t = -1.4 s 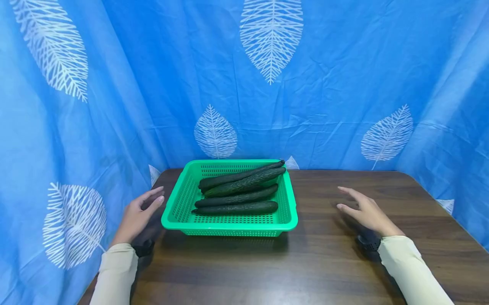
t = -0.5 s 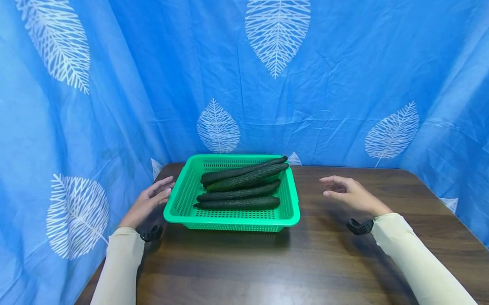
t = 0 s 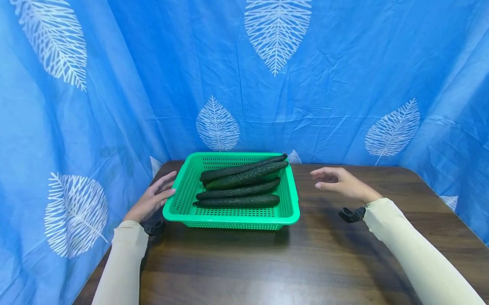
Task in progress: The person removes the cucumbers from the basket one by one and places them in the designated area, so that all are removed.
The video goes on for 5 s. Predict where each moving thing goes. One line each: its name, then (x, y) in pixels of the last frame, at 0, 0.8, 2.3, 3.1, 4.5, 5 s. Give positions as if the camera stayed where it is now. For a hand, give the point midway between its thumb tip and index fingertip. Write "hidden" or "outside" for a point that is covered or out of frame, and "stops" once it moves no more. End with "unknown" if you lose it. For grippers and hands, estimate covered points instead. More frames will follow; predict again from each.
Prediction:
right hand: (316, 181) (300, 174) (271, 163) (257, 168) (252, 175) (257, 175)

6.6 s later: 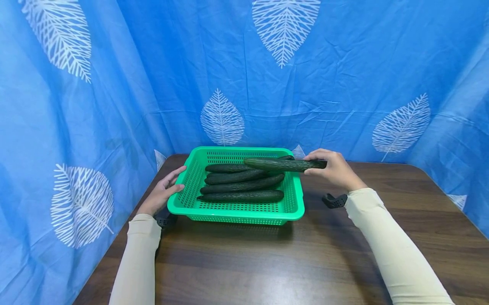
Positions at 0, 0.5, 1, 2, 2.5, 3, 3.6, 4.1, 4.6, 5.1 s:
bumpy green cucumber: (286, 165) (302, 164) (317, 164) (338, 166) (339, 173) (337, 178) (337, 180) stops
right hand: (307, 167) (322, 167) (337, 167) (357, 167) (354, 174) (347, 178) (346, 182) (344, 182) (339, 175) (332, 173)

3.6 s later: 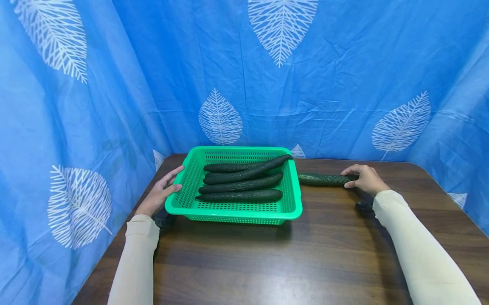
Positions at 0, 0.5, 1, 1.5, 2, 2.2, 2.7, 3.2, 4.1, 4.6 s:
right hand: (345, 181) (343, 181) (338, 174) (331, 172) (323, 173) (319, 174) (308, 175) (298, 170) (279, 159) (271, 152)

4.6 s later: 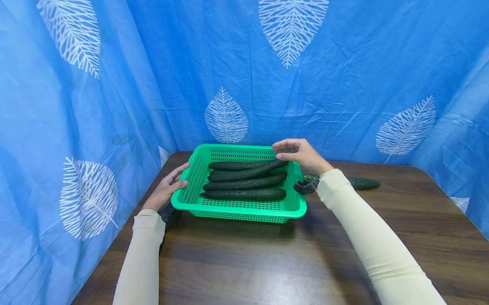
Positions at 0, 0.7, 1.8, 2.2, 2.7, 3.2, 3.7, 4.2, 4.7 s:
long curved dark green cucumber: (254, 172) (254, 172) (254, 172) (254, 173) (254, 172) (254, 168) (257, 166) (260, 166) (267, 166)
right hand: (277, 152) (261, 152) (254, 169) (253, 173) (253, 174) (250, 169) (252, 166) (259, 165) (270, 166)

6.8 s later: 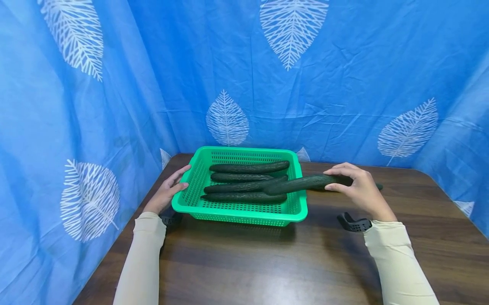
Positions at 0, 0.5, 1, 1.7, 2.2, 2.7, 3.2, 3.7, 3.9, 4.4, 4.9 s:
long curved dark green cucumber: (317, 180) (325, 175) (343, 173) (354, 176) (352, 184) (350, 190) (350, 194) stops
right hand: (327, 182) (340, 176) (354, 173) (368, 177) (358, 184) (351, 189) (350, 194) (350, 196) (351, 194) (349, 186) (340, 184)

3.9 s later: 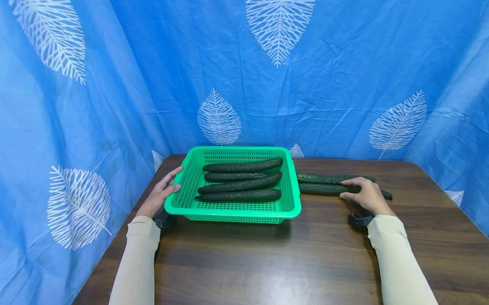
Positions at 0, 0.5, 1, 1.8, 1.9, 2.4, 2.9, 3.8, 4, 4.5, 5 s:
right hand: (344, 189) (341, 181) (332, 179) (302, 182) (298, 181) (278, 177) (262, 176) (249, 188) (247, 191) (243, 199) (242, 196)

